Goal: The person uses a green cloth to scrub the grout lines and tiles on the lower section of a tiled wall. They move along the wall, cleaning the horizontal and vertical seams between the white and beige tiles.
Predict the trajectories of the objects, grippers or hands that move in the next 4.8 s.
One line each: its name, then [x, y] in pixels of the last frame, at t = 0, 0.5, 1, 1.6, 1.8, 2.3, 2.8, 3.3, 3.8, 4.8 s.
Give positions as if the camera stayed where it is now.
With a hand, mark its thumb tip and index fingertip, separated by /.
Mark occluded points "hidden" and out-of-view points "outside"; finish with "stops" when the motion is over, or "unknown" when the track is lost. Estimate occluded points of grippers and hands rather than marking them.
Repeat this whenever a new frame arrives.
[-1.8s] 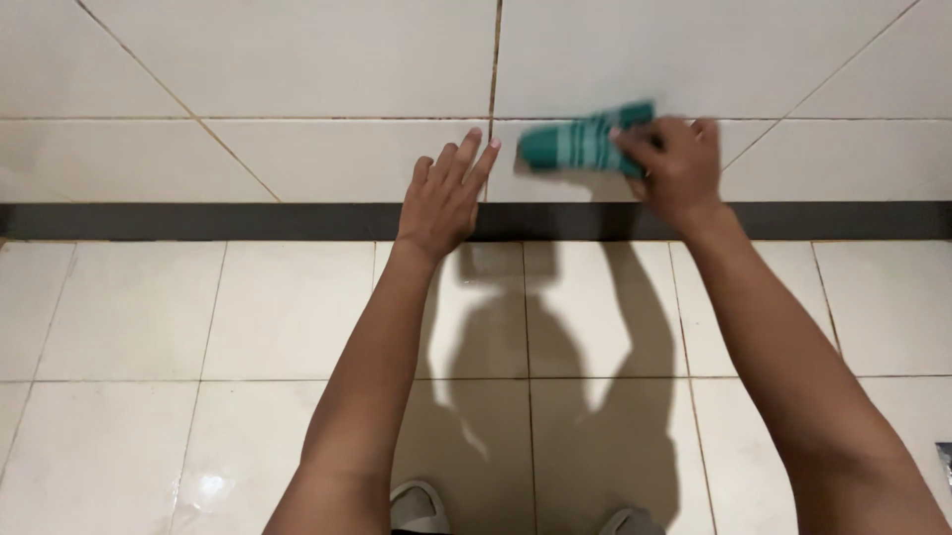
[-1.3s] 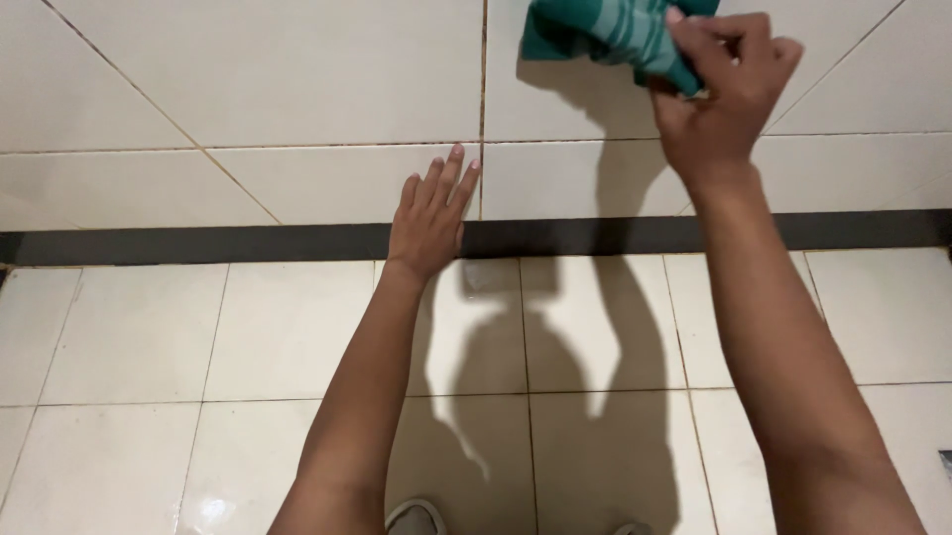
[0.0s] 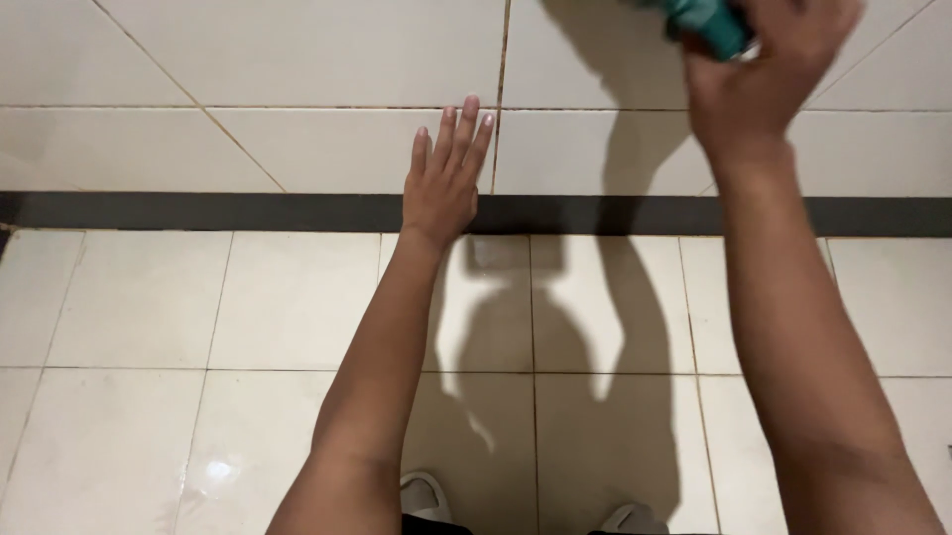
green plaid cloth: [702, 19] [578, 100] [577, 115] [674, 90] outside [707, 109] [767, 89] [765, 43] [606, 145] [560, 172]
left hand: [455, 169]/[485, 115] [457, 167]/[487, 114] [467, 161]/[488, 104] [557, 169]/[583, 118] [557, 162]/[590, 110] [559, 158]/[591, 105] [553, 154]/[589, 105] [541, 152]/[575, 102] [473, 157]/[499, 108] [451, 185]/[484, 136]
right hand: [704, 33]/outside [639, 114]/[612, 90] [629, 130]/[602, 100] [725, 115]/[710, 79] [819, 39]/outside [761, 119]/[745, 90] [806, 123]/[807, 84] [783, 83]/[807, 48] [649, 162]/[632, 137] [604, 190]/[581, 166]

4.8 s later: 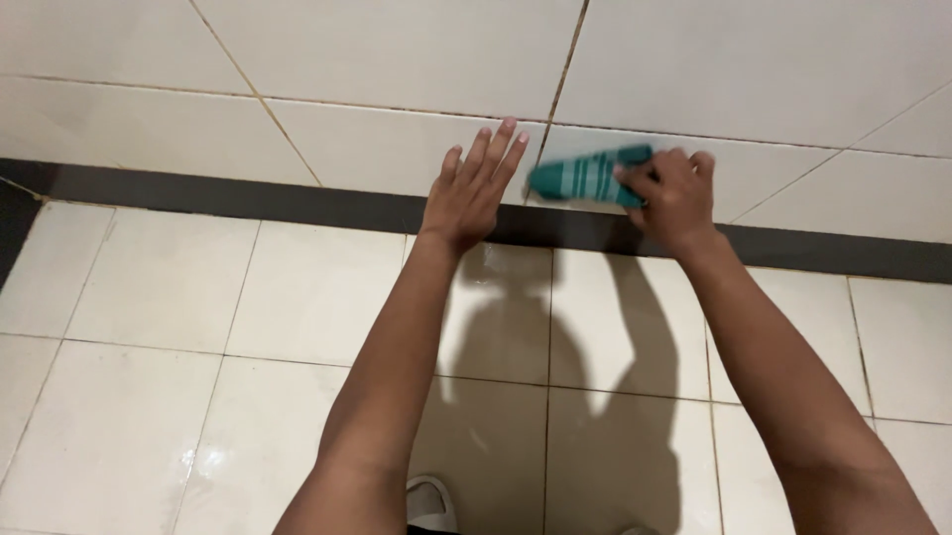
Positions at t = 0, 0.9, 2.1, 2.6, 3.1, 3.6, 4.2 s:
green plaid cloth: [592, 177] [589, 203] [765, 107] [725, 174] [689, 141] [622, 188] [611, 225]
left hand: [480, 181]/[520, 133] [477, 184]/[513, 137] [543, 175]/[591, 137] [552, 183]/[596, 139] [539, 184]/[584, 138] [601, 218]/[604, 169] [574, 227]/[581, 204]
right hand: [635, 200]/[616, 173] [632, 217]/[605, 196] [817, 143]/[802, 111] [766, 192]/[750, 172] [737, 158]/[723, 136] [658, 196]/[637, 184] [626, 243]/[616, 197]

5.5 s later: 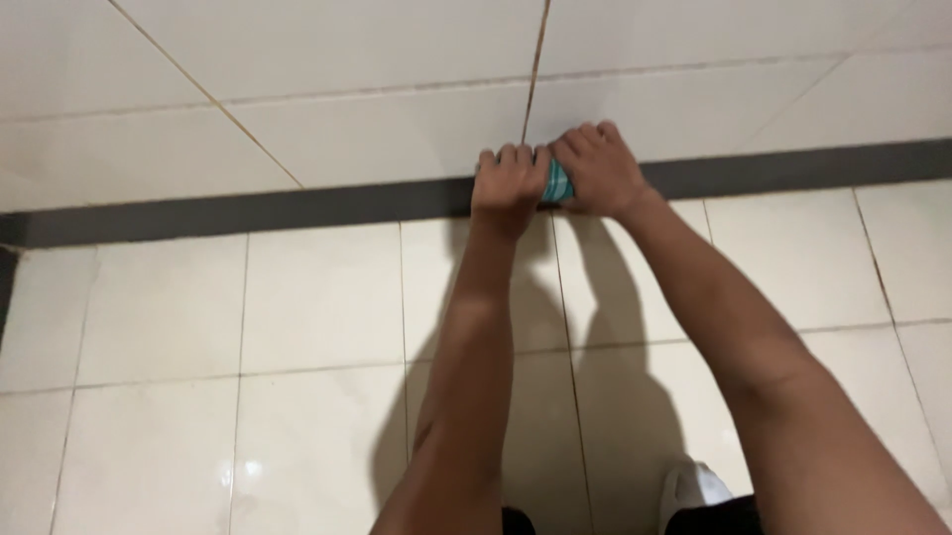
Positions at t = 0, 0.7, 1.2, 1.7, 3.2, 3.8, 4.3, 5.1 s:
green plaid cloth: [555, 180] [591, 142] [642, 125] outside [633, 112] [614, 113] [698, 16] [709, 90]
left hand: [530, 166]/[532, 155] [558, 146]/[582, 105] [579, 139]/[635, 95] outside [608, 126]/[652, 100] [586, 124]/[632, 98] [657, 47]/[712, 2] [685, 114]/[723, 84]
right hand: [552, 199]/[553, 149] [616, 159]/[604, 109] [672, 142]/[687, 56] [817, 54]/outside [770, 30]/outside [762, 10]/outside [811, 11]/outside [829, 5]/outside

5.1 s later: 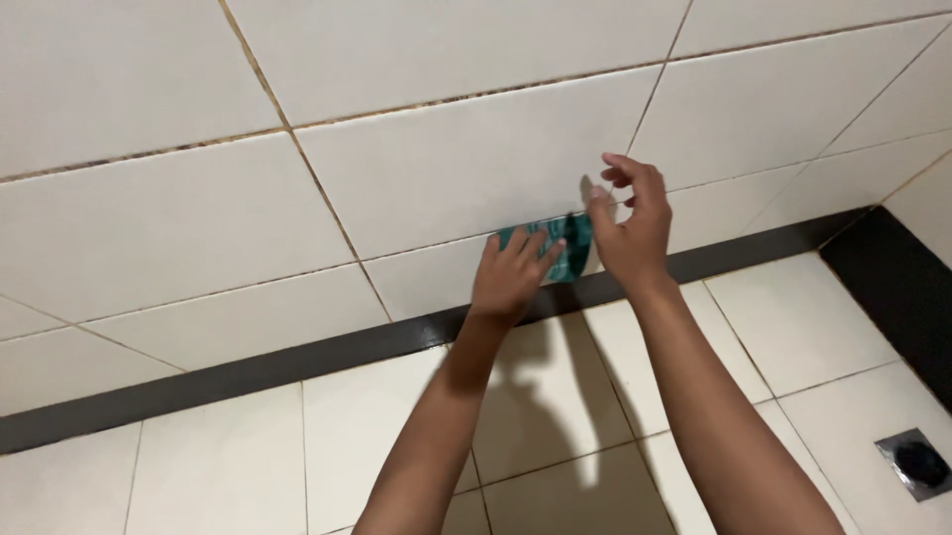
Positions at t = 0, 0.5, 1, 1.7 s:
green plaid cloth: [547, 247] [512, 266] [440, 275] [407, 263]
left hand: [533, 267]/[558, 241] [501, 280]/[527, 253] [419, 289]/[442, 263] [377, 279]/[392, 250]
right hand: [597, 193]/[605, 157] [536, 247]/[533, 223] [468, 304]/[455, 268] [443, 290]/[424, 256]

